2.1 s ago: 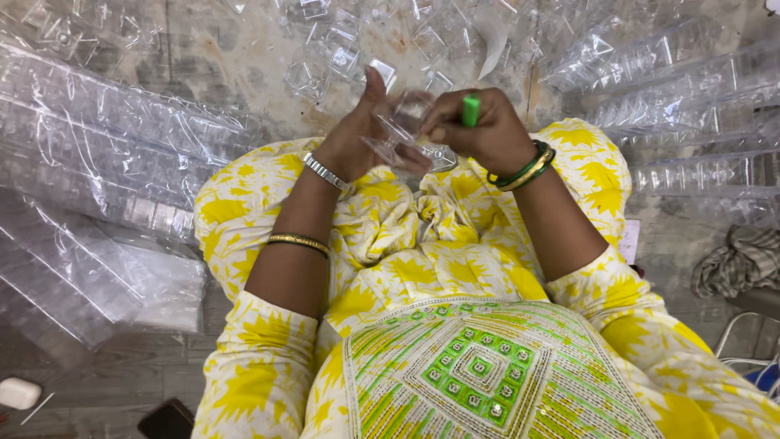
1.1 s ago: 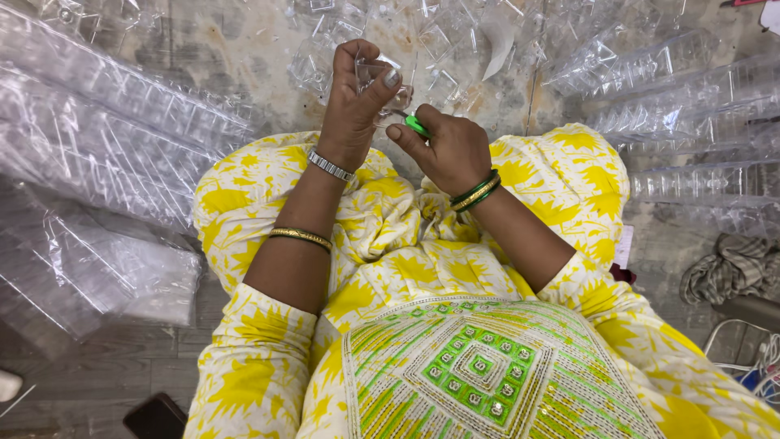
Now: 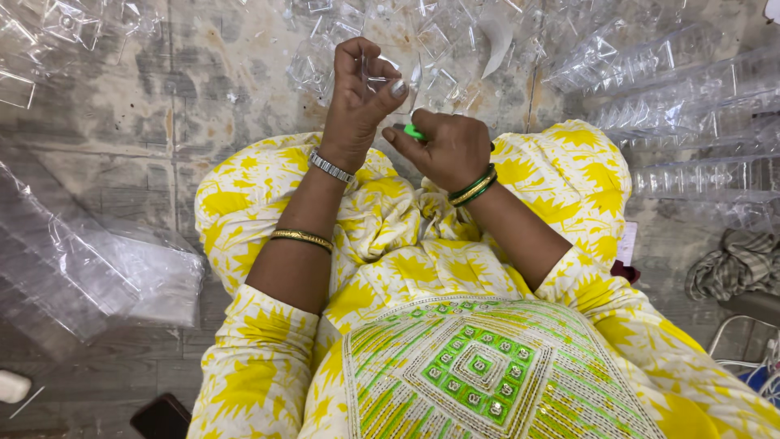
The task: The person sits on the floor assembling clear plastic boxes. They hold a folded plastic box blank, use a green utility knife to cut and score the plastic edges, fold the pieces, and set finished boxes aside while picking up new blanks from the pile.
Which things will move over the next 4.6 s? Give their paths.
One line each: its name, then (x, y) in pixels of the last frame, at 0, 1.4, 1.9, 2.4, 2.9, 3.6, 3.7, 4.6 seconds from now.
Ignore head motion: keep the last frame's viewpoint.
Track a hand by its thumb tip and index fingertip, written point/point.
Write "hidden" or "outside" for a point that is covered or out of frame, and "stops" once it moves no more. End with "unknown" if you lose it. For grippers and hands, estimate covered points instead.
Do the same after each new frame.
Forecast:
green utility knife: (414, 132) (421, 124) (478, 97) (467, 86) (428, 122) (441, 100) (435, 102) (463, 103)
clear plastic box: (385, 85) (384, 85) (397, 94) (393, 98) (382, 95) (382, 103) (384, 104) (389, 105)
left hand: (405, 87)/(375, 43) (396, 91)/(367, 47) (427, 134)/(405, 57) (372, 70)/(393, 88) (355, 66)/(377, 86) (361, 61)/(373, 70) (361, 60)/(372, 66) (365, 60)/(375, 72)
right hand: (385, 137)/(423, 142) (400, 123)/(429, 138) (443, 85)/(445, 91) (467, 87)/(450, 100) (429, 118)/(427, 131) (448, 92)/(435, 107) (437, 95)/(436, 110) (434, 96)/(427, 98)

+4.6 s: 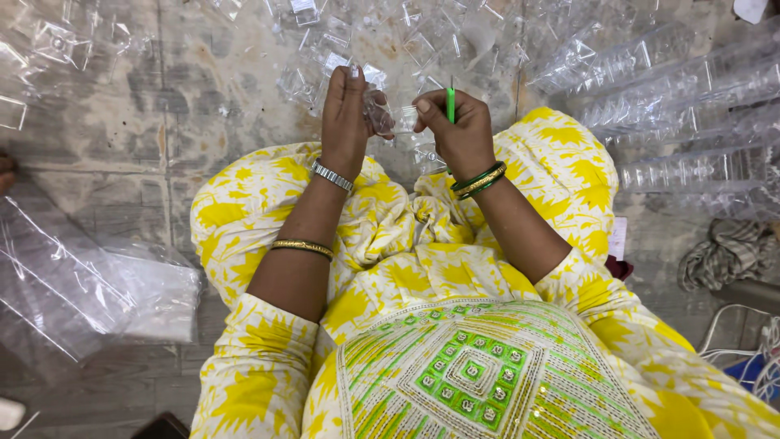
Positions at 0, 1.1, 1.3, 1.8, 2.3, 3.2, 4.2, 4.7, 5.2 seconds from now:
green utility knife: (451, 107) (447, 118) (444, 126) (458, 133) (419, 125) (443, 118) (423, 107) (416, 112) (398, 116)
clear plastic box: (379, 112) (384, 116) (399, 132) (382, 131) (381, 143) (391, 136) (364, 119) (370, 125) (353, 109)
left hand: (354, 70)/(364, 81) (382, 117)/(382, 91) (360, 81)/(380, 102) (335, 65)/(374, 114) (343, 71)/(386, 140) (373, 80)/(409, 119) (350, 75)/(374, 108) (356, 82)/(377, 108) (316, 73)/(349, 89)
right hand: (422, 102)/(416, 104) (410, 143)/(426, 86) (399, 151)/(415, 95) (410, 151)/(429, 112) (421, 121)/(421, 128) (407, 113)/(414, 103) (425, 105)/(432, 121) (419, 109)/(427, 122) (398, 118)/(397, 134)

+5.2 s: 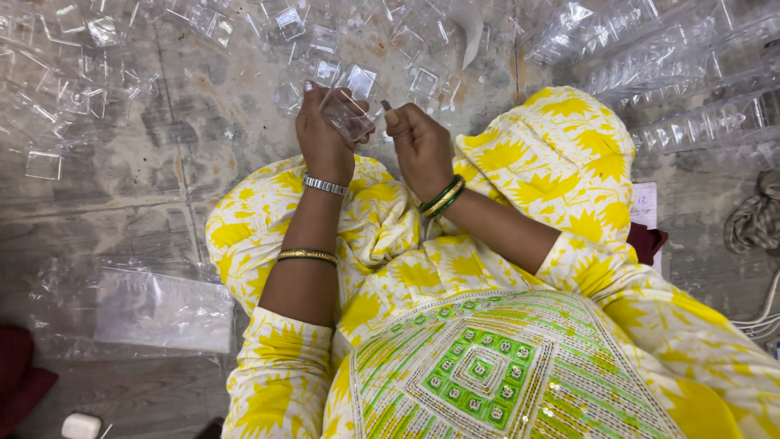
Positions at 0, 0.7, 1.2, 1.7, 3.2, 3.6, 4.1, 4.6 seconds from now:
green utility knife: (391, 113) (448, 110) (614, 43) (521, 56) (449, 81) (417, 111) (446, 102) (448, 98)
clear plastic box: (347, 113) (416, 105) hidden hidden hidden hidden hidden hidden
clear plastic box: (432, 147) (432, 147) (432, 147) (432, 147) (378, 107) (382, 100) (383, 127) (389, 123)
left hand: (306, 84)/(341, 94) (339, 87)/(365, 86) (334, 84)/(351, 81) (341, 82)/(346, 83) (365, 94)/(384, 72) (379, 108)/(371, 66) (324, 81)/(402, 93) (349, 85)/(398, 105)
right hand: (391, 116)/(393, 131) (431, 105)/(430, 106) (608, 42)/(618, 37) (485, 72)/(495, 65) (452, 73)/(436, 86) (421, 105)/(418, 127) (418, 108)/(412, 85) (412, 111)/(413, 106)

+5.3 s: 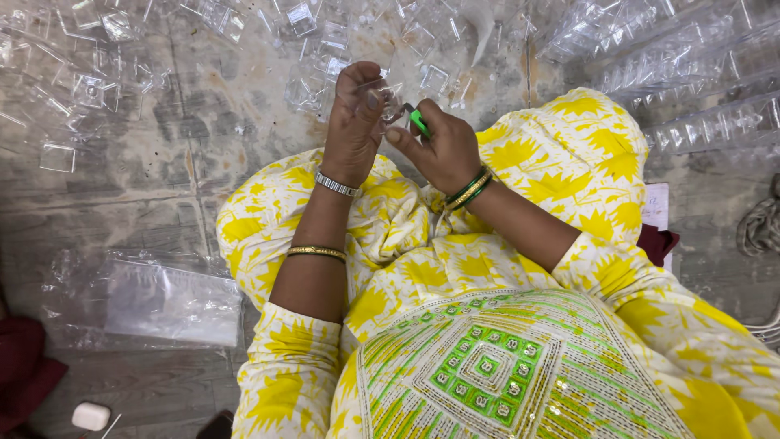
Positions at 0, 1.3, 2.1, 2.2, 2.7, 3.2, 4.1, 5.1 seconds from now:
green utility knife: (419, 122) (438, 122) (644, 36) (628, 35) (555, 31) (447, 87) (464, 110) (459, 114)
clear plastic box: hidden hidden hidden hidden hidden (437, 80) (414, 98) (407, 101)
left hand: (372, 95)/(373, 69) (409, 119)/(387, 69) (372, 87)/(369, 67) (372, 86)/(369, 68) (360, 82)/(364, 82) (358, 85)/(369, 90) (398, 101)/(399, 71) (378, 98)/(412, 70)
right hand: (387, 135)/(422, 131) (406, 139)/(439, 132) (624, 24)/(627, 32) unknown

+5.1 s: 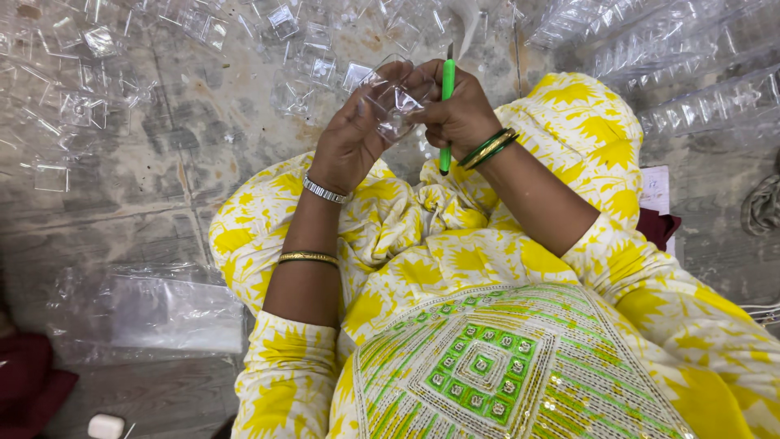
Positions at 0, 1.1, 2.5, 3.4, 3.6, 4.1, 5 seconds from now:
green utility knife: (447, 110) (441, 121) (405, 117) (410, 120) (403, 118) (402, 120) (444, 90)
clear plastic box: (392, 100) (396, 109) (370, 102) (379, 102) (373, 97) stops
left hand: (362, 100)/(395, 68) (363, 94)/(396, 73) (330, 78)/(373, 77) (342, 77)/(396, 94) (331, 75)/(389, 87) (336, 77)/(386, 87) (346, 78)/(388, 87)
right hand: (408, 115)/(414, 84) (409, 123)/(406, 109) (409, 128)/(399, 114) (409, 129)/(398, 106) (409, 124)/(401, 100) (405, 128)/(395, 108) (428, 86)/(427, 74)

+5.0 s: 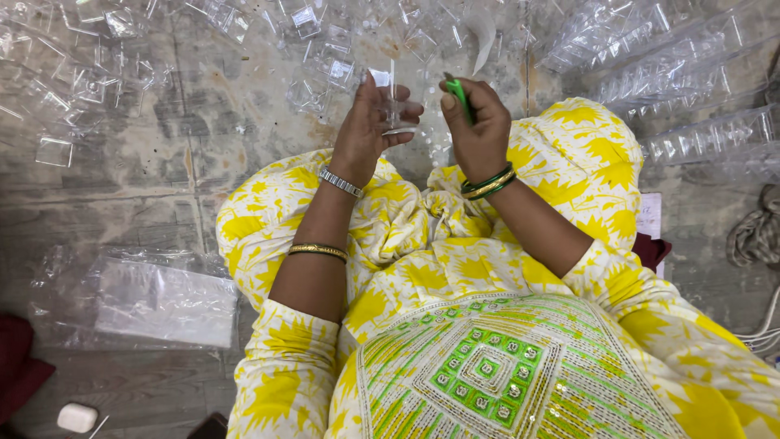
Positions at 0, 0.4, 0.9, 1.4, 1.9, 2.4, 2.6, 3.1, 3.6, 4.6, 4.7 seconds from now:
green utility knife: (459, 100) (457, 103) (448, 98) (401, 126) (415, 107) (407, 137) (420, 134) (444, 112) (441, 130) (468, 96) (461, 88)
clear plastic box: (394, 100) (400, 100) (380, 112) (366, 111) (391, 122) (395, 123) (397, 121) (415, 143) (407, 137) hidden hidden
left hand: (365, 80)/(403, 93) (400, 104)/(398, 81) (343, 77)/(379, 88) (329, 85)/(356, 90) (372, 90)/(388, 103) (370, 93)/(389, 122) (371, 95)/(392, 124) (400, 123)/(412, 156) (396, 114)/(405, 144) (330, 81)/(336, 86) (333, 82)/(336, 84)
right hand: (445, 95)/(444, 83) (427, 110)/(431, 105) (445, 104)/(446, 106) (408, 124)/(409, 147) (418, 102)/(430, 111) (408, 135)/(425, 141) (422, 128)/(434, 139) (442, 110)/(452, 114) (441, 127)/(455, 128) (477, 102)/(473, 98) (468, 99)/(463, 92)

